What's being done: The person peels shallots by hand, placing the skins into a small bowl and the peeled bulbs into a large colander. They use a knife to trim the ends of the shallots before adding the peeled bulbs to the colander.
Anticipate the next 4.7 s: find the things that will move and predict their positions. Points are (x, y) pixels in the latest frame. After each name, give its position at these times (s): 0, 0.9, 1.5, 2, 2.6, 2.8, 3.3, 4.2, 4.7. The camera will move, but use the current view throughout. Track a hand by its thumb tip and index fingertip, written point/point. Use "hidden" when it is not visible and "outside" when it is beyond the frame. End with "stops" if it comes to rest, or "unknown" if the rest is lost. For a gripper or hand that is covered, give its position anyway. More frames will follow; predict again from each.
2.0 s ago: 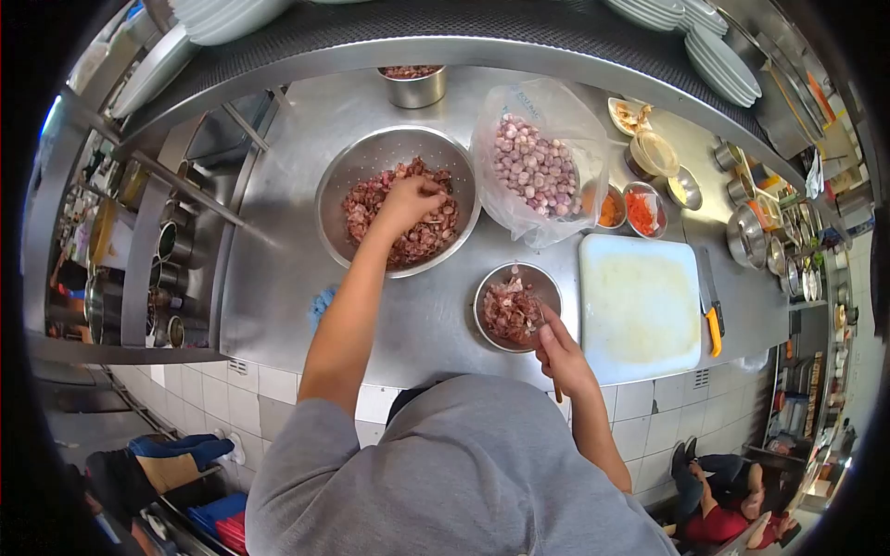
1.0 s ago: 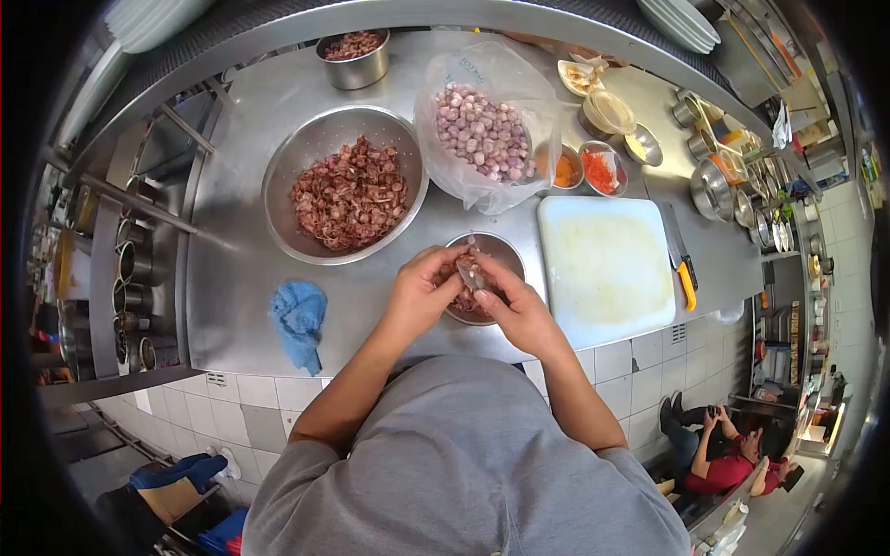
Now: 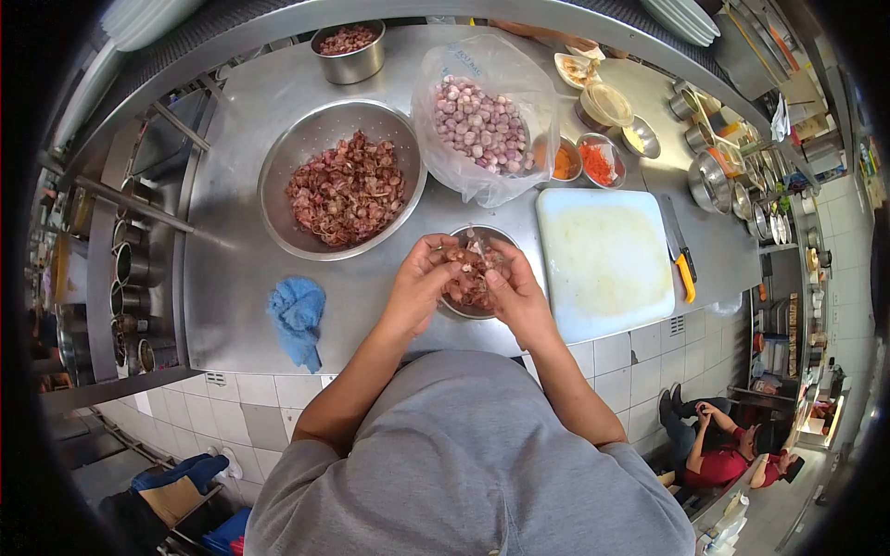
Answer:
paring knife with wooden handle: (491, 282) (487, 289) (489, 299) (487, 290) (485, 290) (497, 306) (485, 294) (487, 300) (483, 293)
right hand: (492, 271)/(489, 251) (485, 292)/(475, 264) (486, 278)/(480, 266) (486, 288)/(480, 253) (480, 293)/(472, 261) (485, 285)/(473, 258) (478, 295)/(476, 258) stops

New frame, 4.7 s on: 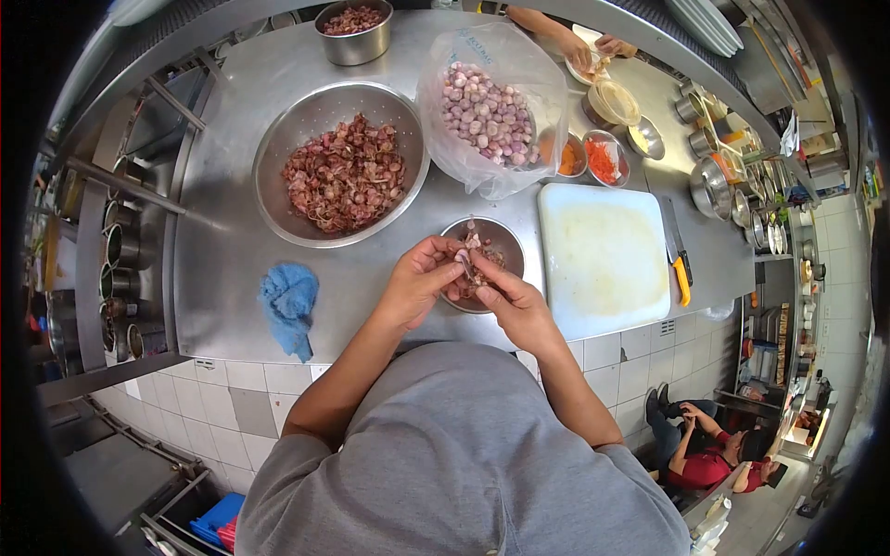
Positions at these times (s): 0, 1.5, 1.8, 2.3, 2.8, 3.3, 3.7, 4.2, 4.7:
paring knife with wooden handle: (485, 289) (498, 300) (496, 301) (501, 302) (501, 292) (490, 287) (496, 298) (489, 286) (489, 290)
right hand: (480, 292)/(473, 256) (490, 280)/(479, 250) (488, 282)/(474, 252) (496, 281)/(482, 250) (487, 286)/(493, 242) (482, 289)/(479, 253) (489, 279)/(481, 248) (481, 288)/(476, 251) (480, 294)/(479, 252)

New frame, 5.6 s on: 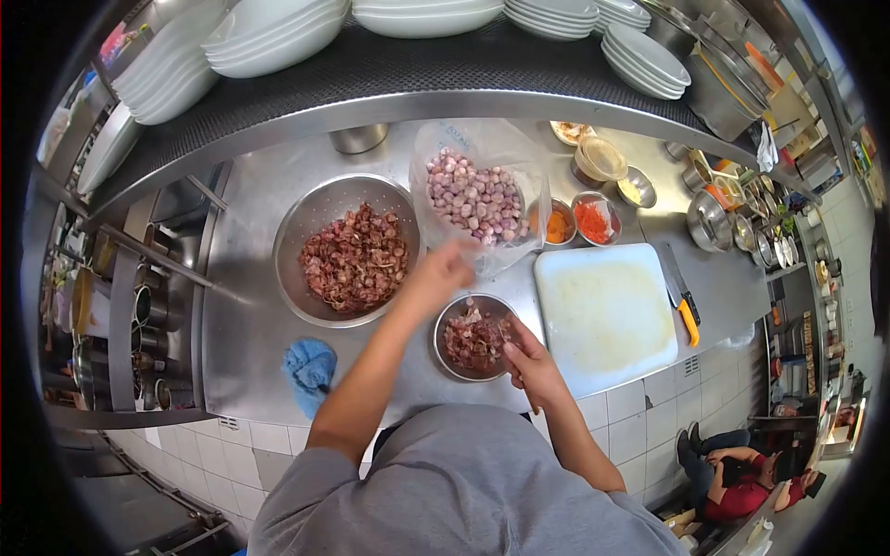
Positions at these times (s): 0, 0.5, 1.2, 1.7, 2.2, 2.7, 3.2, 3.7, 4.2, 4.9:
paring knife with wooden handle: (521, 366) (503, 355) (521, 362) (510, 357) (494, 340) (468, 348) (473, 348) (467, 345) (466, 349) (482, 342)
small shallot: hidden hidden hidden hidden (399, 279) (438, 329) (461, 340) (449, 322) (446, 330) (465, 334)
left hand: (472, 270)/(478, 261) (469, 363)/(484, 349) (461, 342)/(465, 332) (392, 248)/(380, 241) (405, 280)/(405, 264) (444, 333)/(448, 319) (460, 349)/(464, 334) (441, 326)/(453, 306) (446, 334)/(450, 316) (460, 340)/(461, 324)
right hand: (505, 349)/(503, 323) (488, 369)/(501, 315) (501, 357)/(497, 331) (509, 340)/(494, 322) (487, 342)/(473, 328) (471, 356)/(465, 316) (469, 351)/(467, 329) (468, 344)/(464, 322) (467, 356)/(467, 317) (479, 342)/(474, 326)

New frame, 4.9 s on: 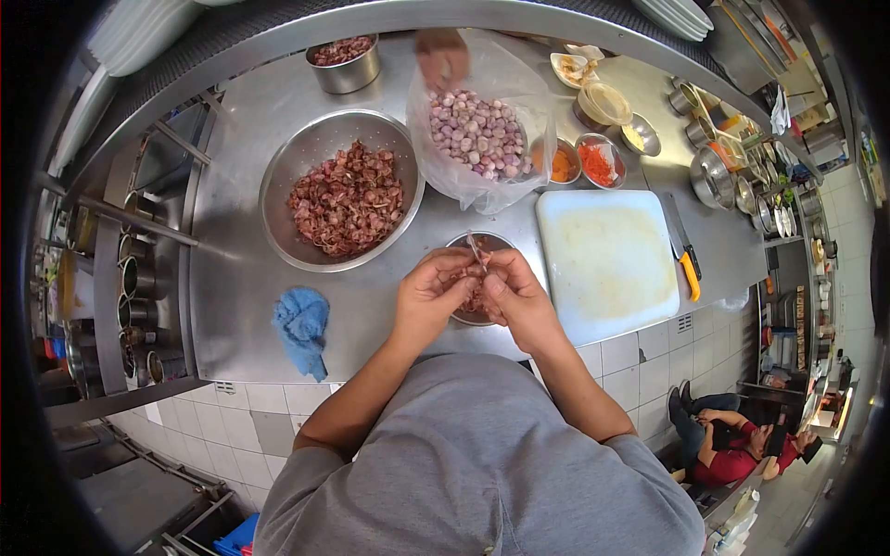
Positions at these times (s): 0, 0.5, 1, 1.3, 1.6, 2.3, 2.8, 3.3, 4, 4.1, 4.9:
paring knife with wooden handle: (491, 279) (481, 282) (480, 286) (483, 278) (476, 289) (480, 284) (478, 285) (475, 285) (490, 282) (486, 286) (497, 299)
small shallot: (473, 271) (459, 256) (461, 266) (453, 258) (459, 265) (453, 257) (457, 263) (458, 261) (455, 264) (457, 261) (462, 260)
left hand: (466, 278)/(468, 259) (453, 265)/(457, 245) (459, 272)/(462, 250) (455, 269)/(458, 247) (461, 276)/(460, 252) (450, 266)/(458, 245) (457, 271)/(460, 253) stops
right hand: (488, 279)/(482, 261) (485, 282)/(475, 256) (475, 292)/(468, 257) (488, 284)/(478, 253) (476, 294)/(472, 252) (479, 290)/(480, 245) (475, 292)/(469, 255) (474, 291)/(470, 249) (491, 282)/(482, 253) (485, 288)/(479, 255) (491, 281)/(474, 258)

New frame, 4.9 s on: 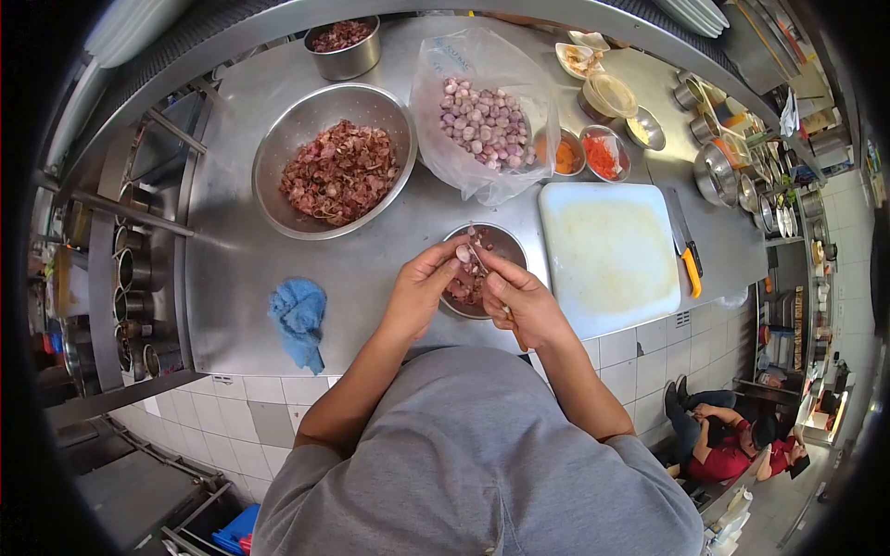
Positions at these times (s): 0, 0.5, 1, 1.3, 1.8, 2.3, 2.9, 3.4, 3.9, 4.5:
paring knife with wooden handle: (499, 295) (496, 290) (494, 287) (491, 285) (488, 284) (495, 285) (491, 291) (489, 287) (494, 286) (482, 288)
right hand: (493, 276)/(476, 251) (493, 285)/(485, 247) (489, 286)/(477, 255) (486, 277)/(477, 252) (482, 282)/(474, 257) (490, 277)/(481, 255) (483, 286)/(474, 259) (485, 285)/(482, 252) (490, 280)/(487, 253) (479, 295)/(475, 259)

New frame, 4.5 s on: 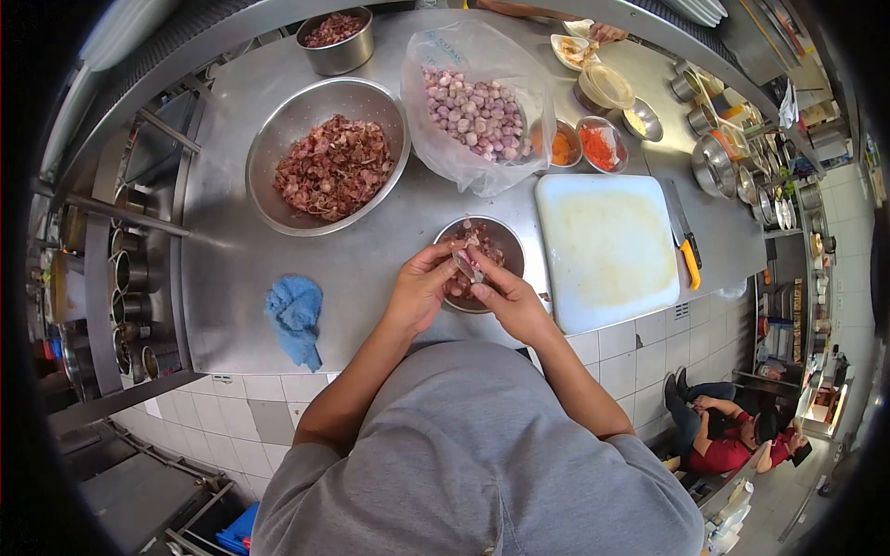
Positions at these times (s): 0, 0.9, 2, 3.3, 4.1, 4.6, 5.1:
paring knife with wooden handle: (478, 282) (492, 281) (491, 278) (496, 268) (489, 314) (490, 272) (488, 275)
left hand: (455, 261)/(461, 246) (448, 255)/(454, 239) (449, 257)/(452, 243) (477, 272)/(467, 272) (459, 268)/(460, 289) (333, 162)/(326, 139) (349, 188)/(338, 163)
right hand: (475, 289)/(471, 253) (484, 274)/(477, 249) (485, 274)/(480, 247) (502, 274)/(517, 240) (491, 281)/(493, 268) (488, 283)/(484, 277) (483, 278)/(480, 283)

